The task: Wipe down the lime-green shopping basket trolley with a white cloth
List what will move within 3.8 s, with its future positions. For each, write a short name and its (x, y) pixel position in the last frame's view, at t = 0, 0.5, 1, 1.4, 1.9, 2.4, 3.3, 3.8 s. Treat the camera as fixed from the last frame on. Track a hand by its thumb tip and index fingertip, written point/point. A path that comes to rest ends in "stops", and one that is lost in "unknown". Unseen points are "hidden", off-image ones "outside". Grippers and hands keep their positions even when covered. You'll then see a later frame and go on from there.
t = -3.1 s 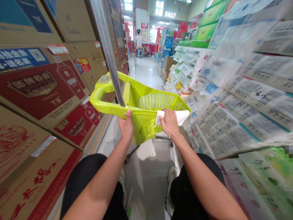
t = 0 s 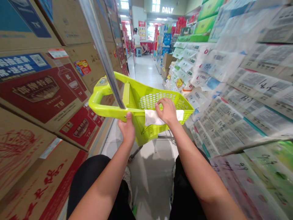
white cloth: (163, 117) (171, 116) (169, 117) (155, 117) (178, 114) (153, 119) (155, 118) (175, 116)
left hand: (129, 113)/(129, 112) (126, 111)/(125, 111) (131, 112)/(130, 112) (133, 111)/(133, 113) (130, 110)/(131, 112) (133, 111)/(133, 113) (131, 111)/(132, 112) (120, 107)/(121, 106)
right hand: (154, 106)/(155, 108) (168, 109)/(169, 111) (167, 108)/(168, 104) (145, 109)/(146, 114) (176, 108)/(175, 111) (147, 110)/(148, 114) (148, 110)/(148, 114) (173, 110)/(173, 113)

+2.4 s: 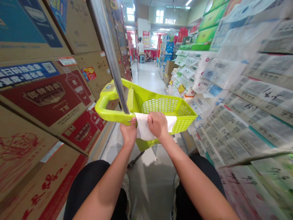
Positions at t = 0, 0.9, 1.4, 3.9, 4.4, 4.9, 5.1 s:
lime-green shopping trolley: (147, 112) (147, 112) (143, 113) stops
white cloth: (155, 125) (157, 124) (176, 122) (143, 142) (141, 147) (149, 143) (148, 144)
left hand: (135, 116)/(135, 119) (133, 117)/(133, 118) (122, 112)/(123, 111) (125, 113)/(120, 109) unknown
right hand: (149, 116)/(149, 120) (149, 116)/(149, 120) (174, 117)/(175, 119) (146, 141)/(141, 130) (151, 153)/(153, 148) (165, 137)/(168, 135) (162, 136)/(166, 137)

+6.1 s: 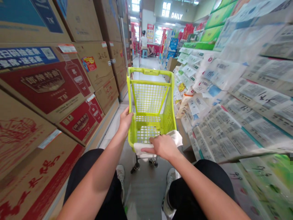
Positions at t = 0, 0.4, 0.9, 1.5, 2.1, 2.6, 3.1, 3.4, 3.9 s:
white cloth: (158, 144) (151, 145) (152, 143) (148, 144) (153, 142) (149, 144) (153, 148) (151, 146) (153, 141)
left hand: (134, 114)/(133, 106) (136, 122)/(133, 106) (133, 118)/(131, 103) (137, 119)/(136, 104) (134, 115)/(133, 102) (136, 118)/(134, 104) (139, 120)/(137, 106) (138, 120)/(136, 105) (136, 116)/(133, 104)
right hand: (142, 149)/(153, 145) (128, 150)/(137, 147) (144, 144)/(151, 143) (132, 143)/(138, 142) (146, 143)/(150, 142) (136, 144)/(141, 143) (139, 147)/(144, 146) (137, 146)/(142, 144) (143, 142)/(149, 141)

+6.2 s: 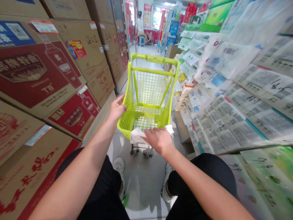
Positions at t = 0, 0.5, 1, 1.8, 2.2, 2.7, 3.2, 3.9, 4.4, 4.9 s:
lime-green shopping trolley: (150, 102) (151, 103) (152, 105) (148, 104) (151, 107) (158, 111) (162, 117) (153, 110) (153, 112) (149, 112)
white cloth: (149, 136) (151, 138) (158, 139) (162, 135) (166, 139) (180, 131) (182, 115) (174, 124) (174, 106) (173, 117)
right hand: (142, 138)/(149, 136) (138, 141)/(144, 139) (142, 141)/(154, 138) (175, 116)/(179, 121) (172, 115)/(181, 111) (183, 111)/(184, 110) (186, 98)/(189, 96) (178, 111)/(183, 100) (175, 93)/(182, 89) (179, 105)/(172, 113)

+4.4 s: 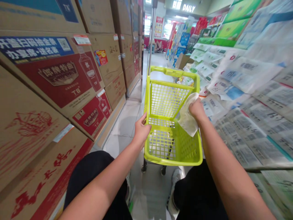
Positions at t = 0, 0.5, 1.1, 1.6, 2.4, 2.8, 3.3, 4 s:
white cloth: (188, 115) (187, 126) (193, 127) (191, 125) (190, 103) (188, 112) (191, 127) (190, 109)
left hand: (153, 128)/(150, 111) (147, 125)/(147, 108) (149, 125)/(149, 108) (148, 126)/(148, 109) (149, 129)/(151, 112) (147, 129)/(146, 111) (152, 129)/(151, 111) (150, 129)/(150, 112)
right hand: (190, 102)/(197, 99) (196, 115)/(186, 122) (198, 122)/(196, 121) (202, 121)/(204, 118) (192, 101)/(201, 91) (189, 112)/(199, 100) (194, 127)/(200, 112) (187, 111)/(200, 98)

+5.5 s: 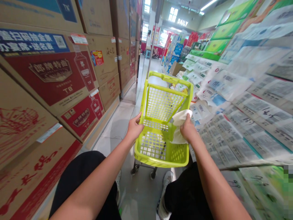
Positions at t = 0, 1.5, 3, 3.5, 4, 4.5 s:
lime-green shopping trolley: (163, 122) (164, 126) (161, 117) (161, 118) (158, 117) (155, 116)
white cloth: (180, 126) (183, 120) (184, 140) (190, 147) (194, 145) (196, 138)
left hand: (144, 127)/(144, 112) (144, 131)/(145, 115) (153, 124)/(148, 110) (154, 121)/(146, 115) (138, 99)/(130, 97) unknown
right hand: (182, 125)/(189, 113) (184, 120)/(193, 107) (193, 149)/(192, 154) (174, 160)/(171, 155) (181, 161)/(180, 156) (188, 148)/(188, 151)

